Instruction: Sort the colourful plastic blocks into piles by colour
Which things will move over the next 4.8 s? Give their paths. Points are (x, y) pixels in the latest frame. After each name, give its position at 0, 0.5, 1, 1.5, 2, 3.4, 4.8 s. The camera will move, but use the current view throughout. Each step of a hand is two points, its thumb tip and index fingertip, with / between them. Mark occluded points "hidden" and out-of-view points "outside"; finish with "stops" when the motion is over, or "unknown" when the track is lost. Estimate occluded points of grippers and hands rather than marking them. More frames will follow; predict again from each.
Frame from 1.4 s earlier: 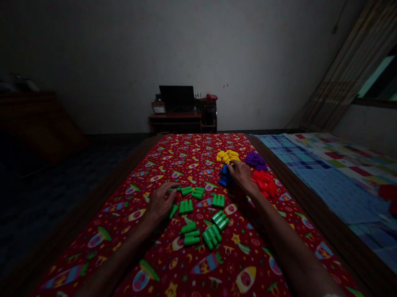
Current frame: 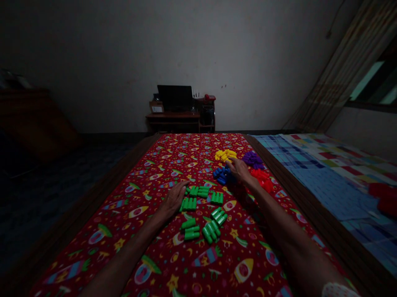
small green plastic block: (187, 191) (187, 191) (185, 194) (182, 198) stops
green plastic block: (203, 192) (203, 192) (206, 198) (204, 201) (204, 201) (204, 201) (232, 209)
green plastic block: (190, 204) (190, 204) (197, 208) hidden hidden hidden hidden
left hand: (185, 187)/(190, 183) (185, 188)/(190, 183) (199, 199)/(204, 191) (210, 242)/(220, 225) (202, 228)/(207, 225) (179, 211)/(184, 202) (188, 221)/(188, 211)
right hand: (225, 162)/(225, 160) (223, 164)/(222, 162) (204, 213)/(201, 197) (216, 211)/(210, 206) (211, 218)/(211, 214) (223, 210)/(217, 204) (234, 211)/(227, 204)

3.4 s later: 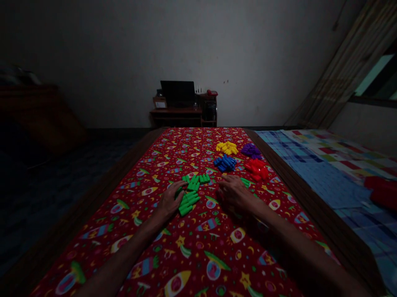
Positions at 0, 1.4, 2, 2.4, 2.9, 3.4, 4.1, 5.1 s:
green plastic block: (204, 179) (229, 189) (232, 188) (234, 187) (234, 187) hidden hidden hidden
green plastic block: (194, 186) (194, 186) (194, 186) (194, 186) (194, 186) (194, 186) (194, 186) (212, 190)
left hand: (184, 191)/(188, 185) (191, 197)/(192, 190) (194, 203)/(195, 188) (197, 209)/(196, 186) (198, 203)/(197, 200) (202, 203)/(202, 194) (206, 198)/(207, 199) (209, 188)/(210, 191)
right hand: (221, 192)/(217, 186) (231, 189)/(225, 185) (223, 195)/(217, 192) (208, 206)/(202, 201) (240, 175)/(236, 174) (235, 194)/(230, 194) (220, 202)/(218, 202) (228, 192)/(224, 191)

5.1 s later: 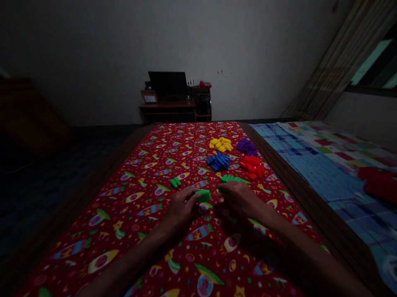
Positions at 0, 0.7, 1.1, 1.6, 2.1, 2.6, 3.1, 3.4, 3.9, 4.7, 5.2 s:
small green plastic block: (176, 182) (176, 182) (178, 184) (212, 198) hidden hidden hidden hidden hidden hidden hidden
green plastic block: (203, 196) (223, 184) (223, 185) hidden hidden hidden hidden hidden hidden hidden hidden
left hand: (200, 193)/(202, 195) (217, 180)/(219, 179) (181, 186)/(181, 178) (211, 200)/(209, 184) (188, 189)/(193, 186) (137, 181)/(142, 179) (136, 183)/(141, 181) stops
right hand: (221, 195)/(217, 194) (239, 185)/(235, 183) (239, 175)/(237, 180) (217, 199)/(211, 196) (237, 178)/(237, 179) (291, 157)/(282, 161) (281, 160)/(275, 165) (279, 159)/(274, 165) (280, 159)/(274, 165) (277, 160)/(273, 166) (276, 159)/(271, 166)

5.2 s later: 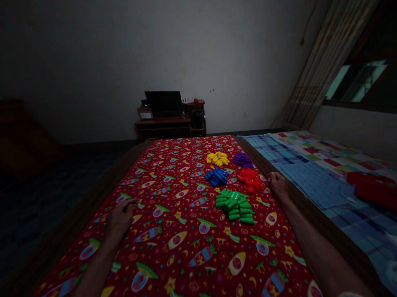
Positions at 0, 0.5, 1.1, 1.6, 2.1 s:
pile of yellow blocks: (217, 158) (217, 158) (217, 158) (217, 158) (197, 166)
pile of purple blocks: (243, 160) (243, 160) (243, 160) (235, 158) (215, 165)
pile of red blocks: (249, 180) (249, 180) (249, 180) (249, 180) (236, 179)
right hand: (271, 171)/(268, 177) (270, 172)/(266, 177) (267, 166)/(263, 172) (235, 143)/(230, 151) (203, 157)/(200, 162)

